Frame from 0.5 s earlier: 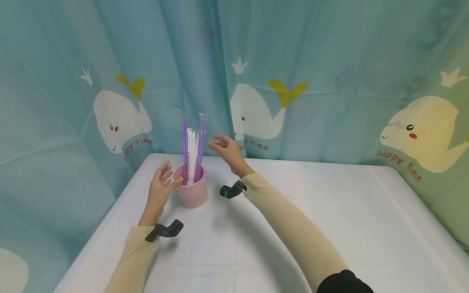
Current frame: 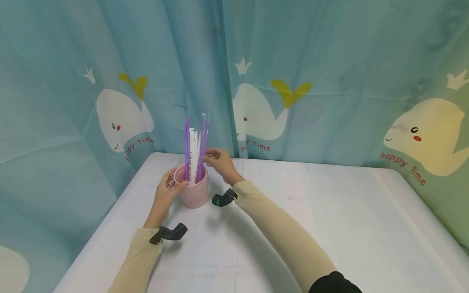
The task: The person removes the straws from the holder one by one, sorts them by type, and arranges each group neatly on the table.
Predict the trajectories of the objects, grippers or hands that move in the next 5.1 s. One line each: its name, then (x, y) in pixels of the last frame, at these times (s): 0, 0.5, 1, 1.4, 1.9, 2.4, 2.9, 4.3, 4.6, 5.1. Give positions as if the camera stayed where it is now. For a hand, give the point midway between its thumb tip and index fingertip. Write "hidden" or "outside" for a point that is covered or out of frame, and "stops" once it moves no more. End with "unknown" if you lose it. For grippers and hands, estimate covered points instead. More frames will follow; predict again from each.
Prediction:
purple wrapped straw: (204, 153) (203, 154) (203, 153) (204, 150) (209, 133) (228, 114) (259, 147) (267, 193) stops
right hand: (203, 155) (201, 158) (201, 158) (202, 154) (206, 135) (226, 113) (257, 140) (267, 186) stops

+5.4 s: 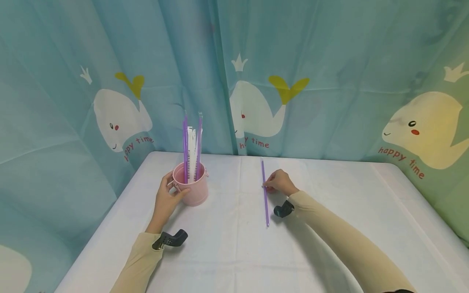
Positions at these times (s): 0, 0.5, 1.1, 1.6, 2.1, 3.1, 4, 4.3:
right hand: (266, 186) (263, 168) (233, 139) (208, 144) (197, 154) (198, 158) (199, 154) (200, 148)

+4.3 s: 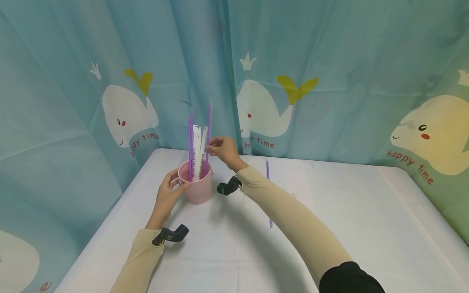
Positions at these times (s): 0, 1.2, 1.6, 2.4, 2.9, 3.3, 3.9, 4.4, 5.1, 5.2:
purple wrapped straw: (209, 140) (221, 113) (231, 118) (278, 162) (284, 182) (285, 187) (283, 191) (280, 192) stops
right hand: (206, 147) (217, 117) (228, 123) (275, 162) (282, 178) (282, 181) (281, 183) (278, 185) stops

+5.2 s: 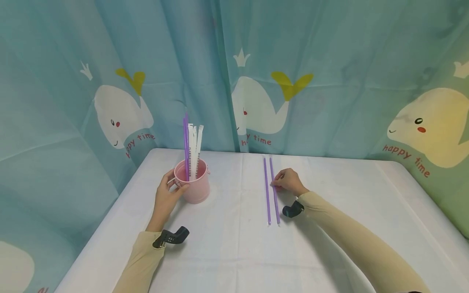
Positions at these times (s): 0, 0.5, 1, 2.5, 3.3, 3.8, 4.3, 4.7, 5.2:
right hand: (274, 184) (274, 184) (279, 179) (220, 140) (189, 150) (184, 155) stops

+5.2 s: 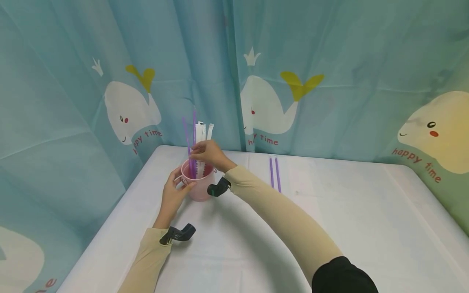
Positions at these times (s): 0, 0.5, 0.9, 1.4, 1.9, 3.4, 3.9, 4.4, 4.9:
purple bendy straw: (189, 149) (181, 149) (178, 150) (180, 144) (184, 140) (229, 128) (255, 145) (279, 163) (294, 177)
right hand: (190, 154) (181, 154) (178, 156) (179, 150) (182, 140) (226, 120) (252, 137) (277, 155) (293, 166)

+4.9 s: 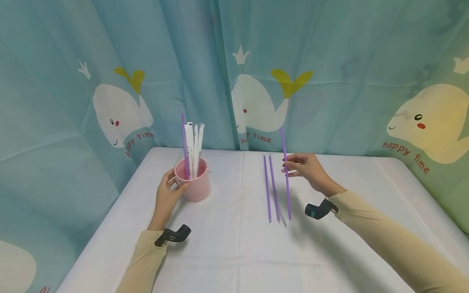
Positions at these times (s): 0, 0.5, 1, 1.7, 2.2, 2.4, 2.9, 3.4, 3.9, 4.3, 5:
purple bendy straw: (287, 174) (289, 178) (286, 182) (286, 185) (284, 186) (283, 186) (283, 186) stops
right hand: (285, 163) (288, 167) (284, 168) (285, 174) (283, 175) (282, 176) (282, 176) (283, 175) (288, 165) (285, 149) (235, 127)

